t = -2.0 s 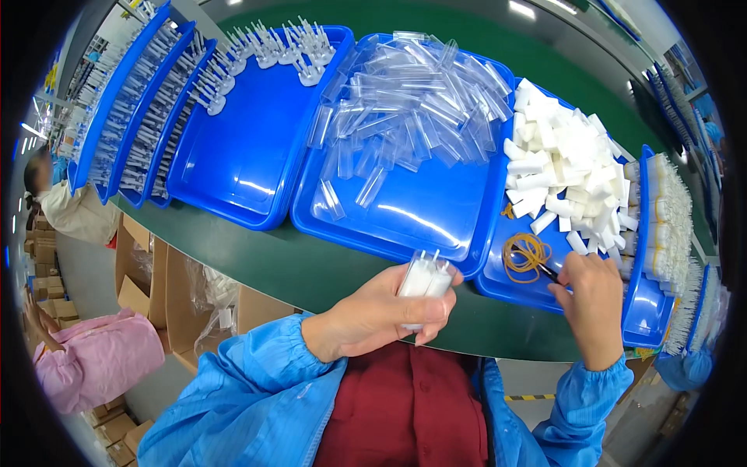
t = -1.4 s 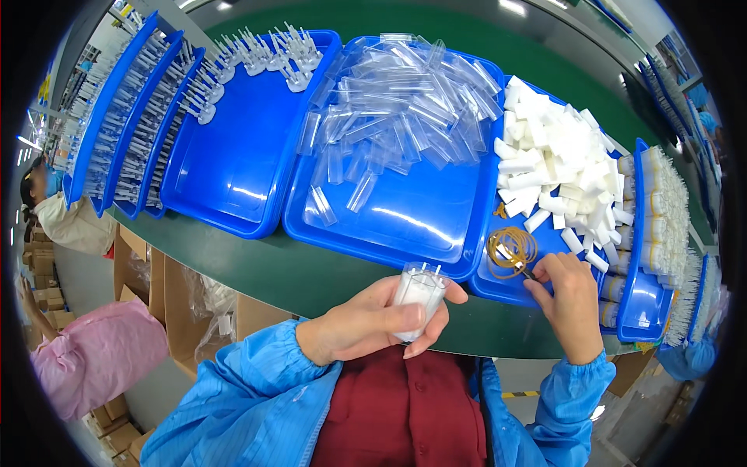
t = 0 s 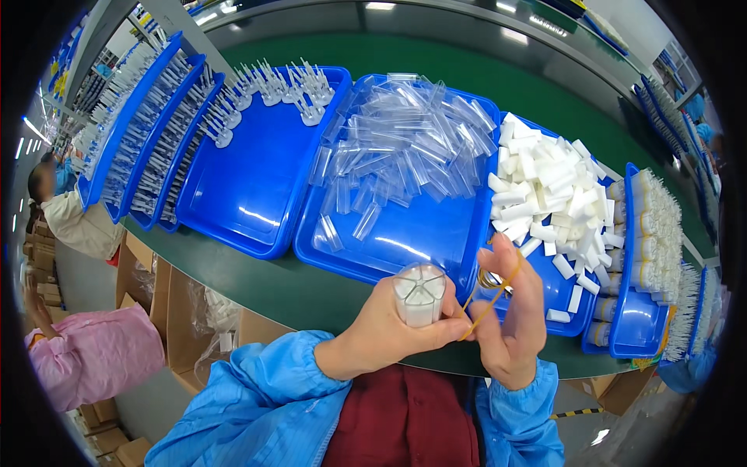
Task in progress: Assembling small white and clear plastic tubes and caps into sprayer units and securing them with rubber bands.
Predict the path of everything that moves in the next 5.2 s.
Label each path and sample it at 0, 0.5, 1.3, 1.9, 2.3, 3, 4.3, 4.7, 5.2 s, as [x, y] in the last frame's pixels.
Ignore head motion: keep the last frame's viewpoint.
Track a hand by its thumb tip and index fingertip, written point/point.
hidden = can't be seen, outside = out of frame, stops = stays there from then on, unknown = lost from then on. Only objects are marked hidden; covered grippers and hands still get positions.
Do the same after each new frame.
white and clear tube assembly: [419, 294] [336, 258] [460, 338] [485, 308] [477, 334] [469, 320] [449, 324] [434, 318] [424, 313]
metal tweezers: [496, 286] [496, 286] [496, 286] [496, 286] [496, 286] [496, 286] [503, 290] [520, 279] [545, 304]
yellow rubber band: [488, 298] [427, 304] [426, 337] [450, 308] [448, 346] [443, 325] [418, 322] [412, 326] [411, 323]
bunch of yellow rubber bands: [490, 278] [490, 278] [490, 278] [490, 278] [490, 278] [490, 278] [490, 278] [514, 271] [507, 266]
left hand: [462, 331]/[447, 308] [388, 277]/[372, 259] [435, 341]/[432, 244] [428, 349]/[434, 253] [422, 377]/[445, 295] [419, 365]/[430, 283] [416, 344]/[446, 285] [425, 339]/[444, 281] [425, 340]/[440, 280]
right hand: [470, 325]/[498, 264] [536, 331]/[498, 330] [414, 367]/[443, 294] [446, 337]/[459, 313] [440, 382]/[473, 305] [440, 373]/[471, 286] [501, 314]/[514, 290] [531, 302]/[540, 285] [567, 311]/[569, 303]

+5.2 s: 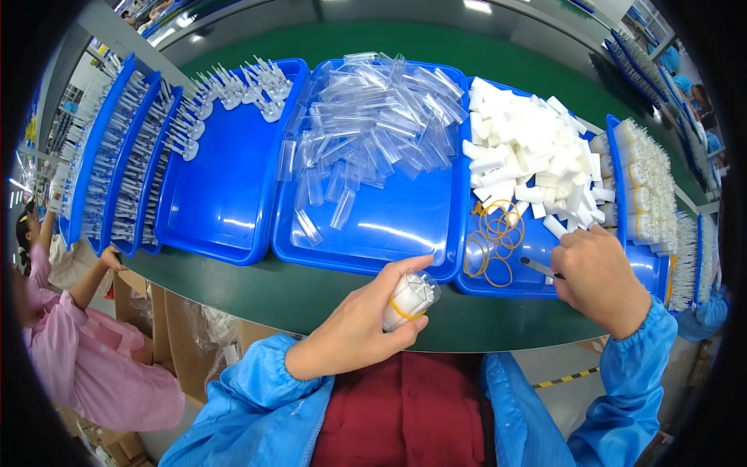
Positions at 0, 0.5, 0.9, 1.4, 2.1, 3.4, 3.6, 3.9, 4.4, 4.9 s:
white and clear tube assembly: [410, 299] [416, 304] [425, 317] [420, 311] [602, 274] [668, 262] stops
metal tweezers: [540, 269] [525, 261] [506, 271] [510, 248] [510, 274] stops
yellow rubber band: [403, 308] [410, 312] [415, 324] [415, 320] hidden hidden hidden hidden hidden hidden
pronged plastic base: hidden hidden hidden hidden hidden hidden hidden hidden [208, 185] [412, 301]
white wedge-shaped tube: [557, 279] [557, 279] [557, 279] [557, 279] [557, 279] [557, 279] [557, 279] [555, 276] [552, 273] [481, 264]
left hand: [421, 324]/[426, 259] [439, 328]/[437, 267] [446, 338]/[450, 286] [440, 336]/[446, 280] [449, 330]/[455, 247] [315, 256]/[320, 236] [254, 235]/[255, 218] [196, 163]/[192, 154] [204, 188]/[203, 178] [395, 308]/[407, 295]
right hand: [564, 273]/[566, 265] [518, 262]/[528, 243] [490, 277]/[498, 254] [516, 262]/[528, 248] [604, 290]/[630, 265] [392, 225]/[364, 200] [370, 221]/[341, 198] [487, 221]/[463, 189] [553, 280]/[555, 271] [477, 267]/[479, 231]

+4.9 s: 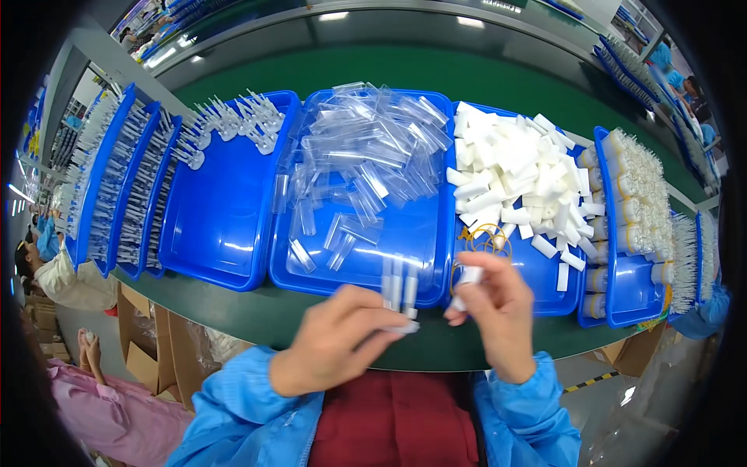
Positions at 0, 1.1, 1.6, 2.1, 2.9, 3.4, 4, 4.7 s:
pronged plastic base: [400, 323] [424, 343] [414, 331] [412, 327] [434, 342] [432, 337] [420, 323] [430, 314]
white wedge-shaped tube: [466, 287] [444, 325] [423, 315] [419, 306] [450, 326] [447, 325] [427, 300] hidden
white wedge-shaped tube: [572, 260] [572, 260] [572, 260] [542, 281] [467, 293] [447, 306] [429, 295] hidden
left hand: [386, 330]/[395, 318] [417, 347]/[429, 335] [409, 338]/[418, 333] [402, 334]/[415, 328] [414, 356]/[440, 346] [414, 348]/[438, 338] [411, 327]/[421, 318] [416, 329]/[429, 316]
right hand: [464, 290]/[466, 255] [462, 314]/[452, 293] [542, 279]/[552, 262] [536, 289]/[552, 278] [479, 287]/[479, 269] [462, 302]/[453, 278] [539, 281]/[554, 258] [438, 315]/[450, 272]

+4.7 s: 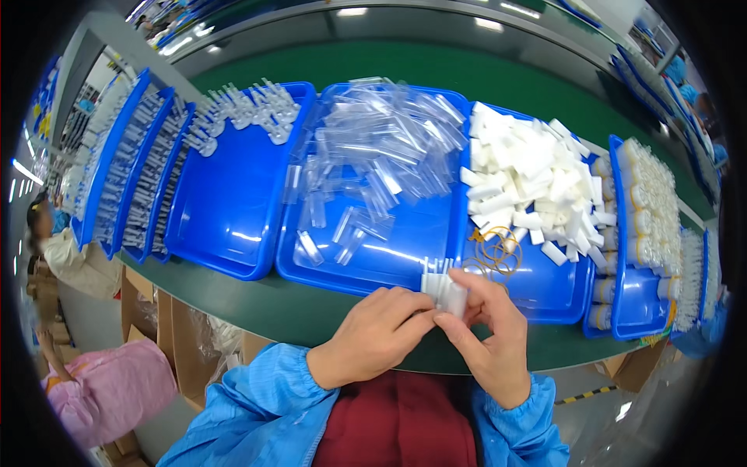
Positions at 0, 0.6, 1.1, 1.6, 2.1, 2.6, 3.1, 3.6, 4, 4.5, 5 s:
pronged plastic base: [439, 315] [445, 336] [441, 338] [436, 347] [416, 313] [423, 312] [428, 313] [435, 339] [430, 335] [433, 336] [440, 322]
white wedge-shaped tube: hidden [520, 273] [471, 306] [468, 334] hidden hidden hidden hidden hidden hidden hidden
white wedge-shaped tube: hidden hidden hidden hidden hidden hidden [564, 288] [488, 274] [462, 315] [451, 312] [457, 305]
white wedge-shaped tube: hidden hidden hidden hidden hidden hidden hidden [575, 261] [575, 261] [575, 261] [553, 268]
left hand: [423, 329]/[437, 317] [426, 356]/[450, 343] [419, 355]/[446, 342] [424, 346]/[431, 336] [405, 317]/[417, 310] [412, 320]/[429, 311] [417, 322]/[436, 315] [415, 355]/[445, 341] [413, 347]/[437, 337] [417, 337]/[426, 327] [425, 329]/[442, 320]
right hand: [447, 317]/[462, 273] [517, 272]/[531, 254] [480, 306]/[485, 288] [460, 330]/[468, 304] [533, 256]/[568, 227] [563, 293]/[573, 271] [568, 292]/[572, 278] [494, 278]/[494, 249] [477, 305]/[470, 278] [505, 299]/[506, 273] [555, 268]/[562, 261]

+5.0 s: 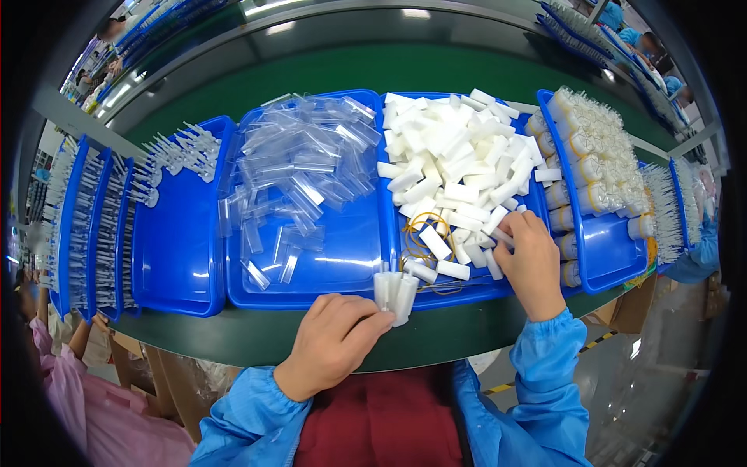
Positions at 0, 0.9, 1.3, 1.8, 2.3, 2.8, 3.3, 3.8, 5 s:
pronged plastic base: [391, 319] [400, 346] [385, 346] [249, 312] [280, 323] [317, 325] [325, 330] [329, 330] [301, 333]
white wedge-shaped tube: [503, 237] [408, 325] hidden hidden hidden hidden hidden hidden hidden
clear plastic sleeve: hidden hidden hidden hidden [339, 266] [380, 298] [384, 309] [383, 308] [322, 325]
left hand: [379, 329]/[390, 317] [376, 357]/[393, 344] [383, 355]/[383, 310] [271, 318]/[259, 285] [304, 328]/[299, 300] [340, 329]/[339, 299] [347, 330]/[350, 307] [360, 332]/[355, 302] [314, 340]/[312, 311]
right hand: [505, 236]/[511, 227] [412, 331]/[415, 301] [408, 351]/[418, 316] [325, 269]/[303, 258] [332, 264]/[342, 228] [372, 300]/[396, 273] [376, 310]/[404, 281] [378, 301]/[399, 283] [353, 295]/[340, 269]

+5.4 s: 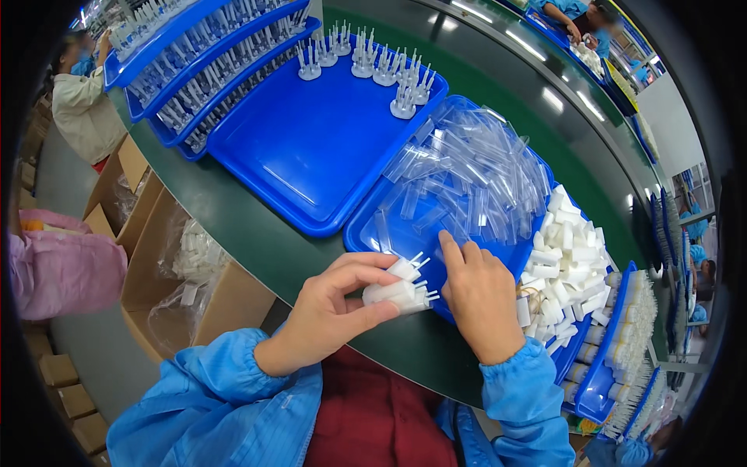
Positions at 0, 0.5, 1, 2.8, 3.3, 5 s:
pronged plastic base: [370, 294] [408, 310] [411, 323] [352, 284] [421, 307] [436, 329]
clear plastic sleeve: hidden [481, 311] [469, 333] [386, 288] hidden hidden
clear plastic sleeve: hidden hidden hidden hidden [501, 310] [459, 336]
left hand: [391, 310]/[398, 277] [427, 324]/[438, 304] [435, 338]/[444, 318] [377, 300]/[384, 267] [439, 326]/[451, 300] [427, 347]/[440, 309]
right hand: [457, 276]/[452, 240] [491, 309]/[520, 288] [464, 328]/[500, 319] [427, 261]/[432, 240] [498, 314]/[523, 286] [462, 348]/[487, 319]

